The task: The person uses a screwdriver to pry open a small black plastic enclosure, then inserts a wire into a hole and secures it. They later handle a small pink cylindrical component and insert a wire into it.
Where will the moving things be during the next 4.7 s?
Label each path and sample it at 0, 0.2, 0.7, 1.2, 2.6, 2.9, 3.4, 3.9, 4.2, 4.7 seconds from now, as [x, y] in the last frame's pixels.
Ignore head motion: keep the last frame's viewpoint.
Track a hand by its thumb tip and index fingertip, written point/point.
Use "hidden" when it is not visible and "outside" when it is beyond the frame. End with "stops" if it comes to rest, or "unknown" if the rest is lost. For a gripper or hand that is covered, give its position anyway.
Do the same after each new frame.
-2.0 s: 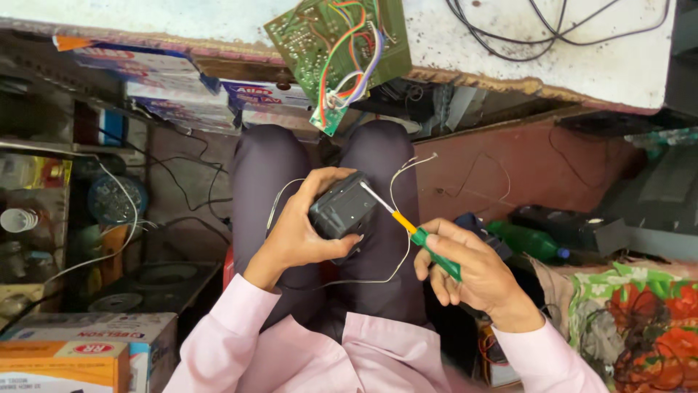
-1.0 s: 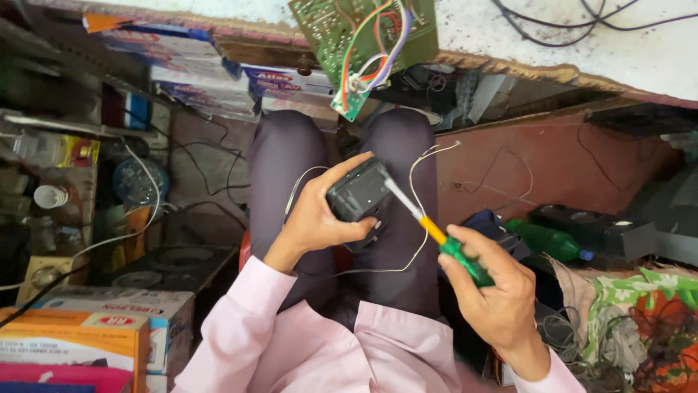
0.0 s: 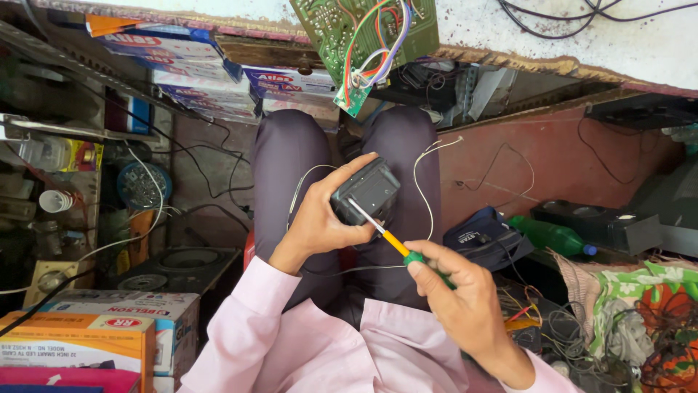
small black plastic speaker enclosure: [365, 193] [366, 191] [368, 187] [372, 181] [385, 180] [386, 181] [379, 157] [394, 139] [406, 138] [414, 143]
green-handled screwdriver: [409, 255] [404, 258] [406, 252] [412, 244] [428, 239] [430, 236] [519, 207] [451, 196] [450, 177] [470, 175]
left hand: [372, 226]/[375, 158] [373, 226]/[374, 157] [376, 219]/[376, 150] [378, 213]/[380, 145] [389, 210]/[389, 140] [391, 210]/[390, 140] [376, 150]/[368, 110] [379, 109]/[383, 90] [398, 110]/[394, 89] [406, 116]/[401, 96]
right hand: [415, 269]/[408, 247] [407, 274]/[408, 246] [410, 256]/[402, 249] [407, 256]/[403, 229] [426, 241]/[434, 237] [430, 250]/[438, 237] [541, 243]/[557, 231] [485, 212]/[501, 188] [476, 187]/[492, 161] [502, 183]/[524, 155]

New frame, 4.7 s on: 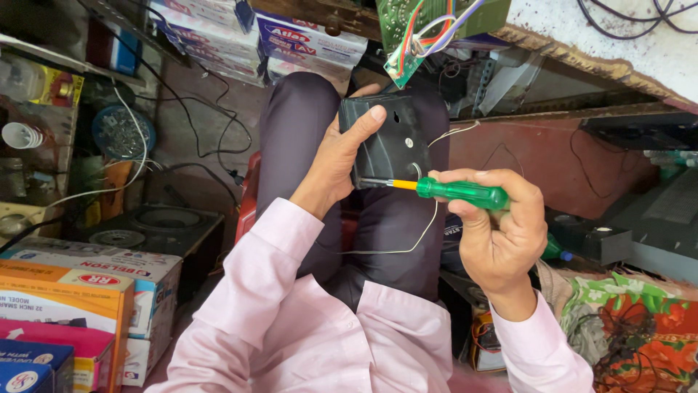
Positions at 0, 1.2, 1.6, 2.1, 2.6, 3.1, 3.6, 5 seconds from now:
small black plastic speaker enclosure: [385, 140] [389, 160] [392, 181] [389, 198] [387, 194] [385, 193] [385, 188] [390, 174]
green-handled screwdriver: [430, 188] [431, 212] [438, 242] [435, 255] [433, 256] [428, 249] [425, 261] [427, 239]
left hand: [379, 111]/[379, 88] [389, 142]/[383, 111] [410, 165]/[398, 130] [409, 186]/[401, 151] [407, 184]/[399, 147] [406, 184]/[398, 146] [404, 175]/[396, 139] [411, 159]/[400, 125]
right hand: [459, 201]/[485, 176] [455, 218]/[476, 188] [453, 247]/[446, 238] [432, 269]/[425, 255] [428, 276]/[423, 263] [427, 267]/[427, 257] [432, 267]/[431, 263] [442, 255]/[440, 241]

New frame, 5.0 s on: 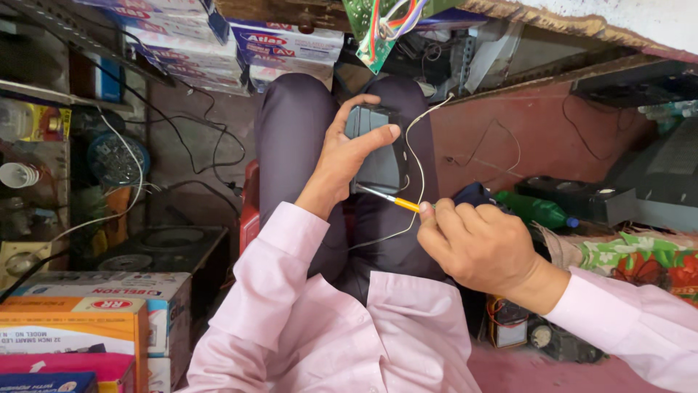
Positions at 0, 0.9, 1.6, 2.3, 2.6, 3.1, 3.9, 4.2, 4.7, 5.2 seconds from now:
small black plastic speaker enclosure: [375, 151] [375, 142] [366, 134] [362, 132] [360, 134] [338, 145] [320, 152] [324, 154] [328, 157] [337, 156]
green-handled screwdriver: [419, 209] [426, 196] [430, 162] [427, 161] [425, 157] [512, 186] [418, 186] [419, 187] [395, 197] [410, 197]
left hand: [393, 132]/[378, 100] [391, 122]/[376, 90] [370, 104]/[355, 86] [363, 101]/[348, 87] [361, 105]/[347, 89] [315, 121]/[337, 94] [291, 125]/[331, 96] [296, 129]/[334, 99] [302, 134]/[337, 100] [314, 138]/[342, 101]
right hand: [437, 222]/[433, 208] [435, 214]/[434, 201] [471, 165]/[489, 148] [466, 169]/[490, 133] [465, 159]/[489, 117] [539, 189]/[593, 172] [426, 192]/[454, 170] [426, 195]/[453, 172] [415, 207]/[413, 195] [392, 209]/[425, 186]

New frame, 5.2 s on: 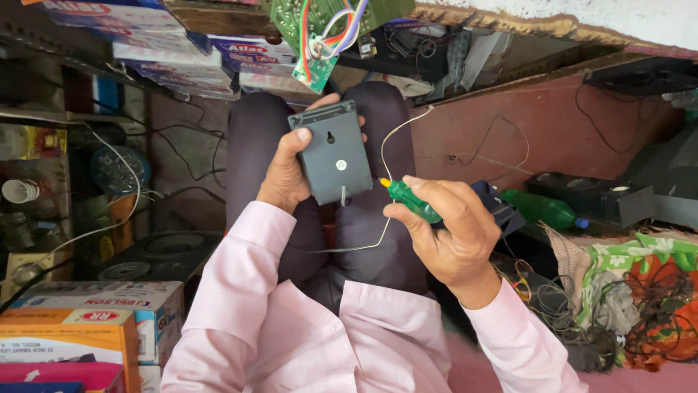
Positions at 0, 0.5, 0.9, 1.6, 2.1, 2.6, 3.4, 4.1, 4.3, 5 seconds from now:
small black plastic speaker enclosure: [333, 153] [331, 155] [330, 158] [337, 160] [358, 154] [365, 148] [370, 130] [375, 128] [374, 129] [365, 131]
green-handled screwdriver: [405, 195] [425, 189] [437, 201] [427, 210] [424, 204] [443, 193] [459, 164] [464, 158] [476, 156] [465, 166]
left hand: [306, 135]/[338, 95] [304, 136]/[338, 96] [302, 139]/[339, 98] [310, 141]/[345, 99] [333, 138]/[363, 97] [341, 129]/[372, 89] [348, 105]/[373, 75] [352, 103]/[377, 71] [351, 102]/[377, 71] [342, 105]/[371, 70]
right hand: [387, 208]/[420, 183] [430, 196]/[444, 173] [447, 210]/[470, 196] [419, 217]/[451, 198] [424, 232]/[431, 221] [453, 216]/[447, 206] [428, 159]/[437, 140] [427, 156]/[438, 136] [426, 164]/[444, 138] [421, 166]/[437, 137]

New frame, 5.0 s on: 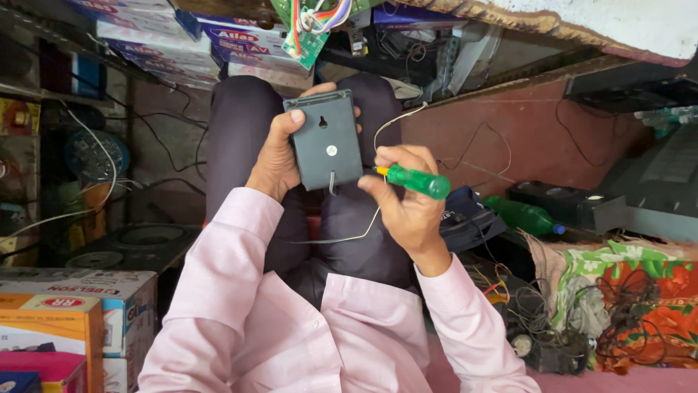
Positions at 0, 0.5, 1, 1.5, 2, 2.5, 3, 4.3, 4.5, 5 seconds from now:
small black plastic speaker enclosure: [325, 140] [322, 140] [324, 141] [317, 144] [311, 137] [315, 139] [312, 140] [324, 151] [330, 141] [329, 149]
green-handled screwdriver: [406, 178] [435, 167] [405, 158] [370, 160] [573, 41] outside outside stops
left hand: [300, 114]/[334, 83] [295, 116]/[331, 84] [297, 116]/[332, 85] [291, 120]/[325, 92] [290, 115]/[320, 91] [287, 112]/[322, 88] [296, 133]/[311, 90] [311, 150]/[319, 114] [308, 138]/[321, 117] [306, 148]/[324, 121]
right hand: [373, 176]/[388, 150] [401, 169]/[421, 144] [385, 165]/[383, 161] [357, 168]/[360, 172] [538, 34]/[538, 42] outside [417, 80]/[428, 61] [327, 165]/[326, 119] [333, 151]/[331, 121] [334, 159]/[327, 120]

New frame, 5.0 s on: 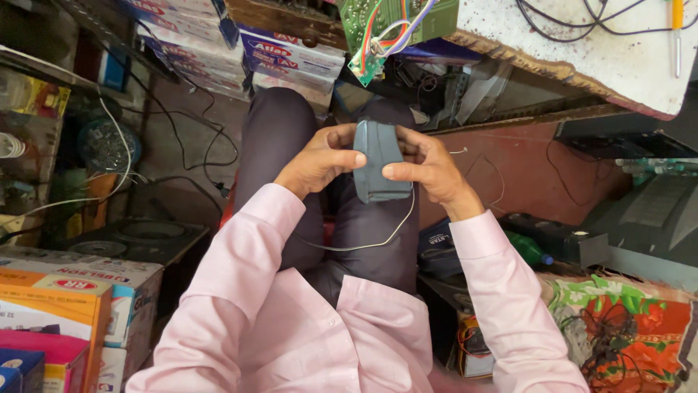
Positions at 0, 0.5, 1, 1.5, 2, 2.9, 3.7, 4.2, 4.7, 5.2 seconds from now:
small black plastic speaker enclosure: [381, 162] [378, 161] [364, 161] [344, 147] [331, 145] [300, 128] [216, 127] [253, 135] [336, 153] [341, 155]
thin white speaker wire: [383, 243] [383, 243] [383, 243] [383, 243] [383, 243] [373, 212] [389, 179] [393, 181] hidden hidden
left hand: [359, 158]/[375, 132] [358, 160]/[374, 127] [354, 144]/[364, 119] [296, 105]/[341, 109] [266, 103]/[330, 99] [224, 98]/[295, 80] [136, 112]/[202, 87] [176, 104]/[253, 88] [298, 132]/[338, 111] [300, 141]/[349, 118]
right hand: [390, 173]/[380, 131] [386, 173]/[382, 127] [350, 178]/[375, 121] [392, 172]/[402, 127] [377, 195]/[396, 165] [451, 220]/[454, 219] [587, 240]/[583, 248] [503, 208]/[518, 202] [313, 201]/[366, 114] [317, 183]/[360, 127]

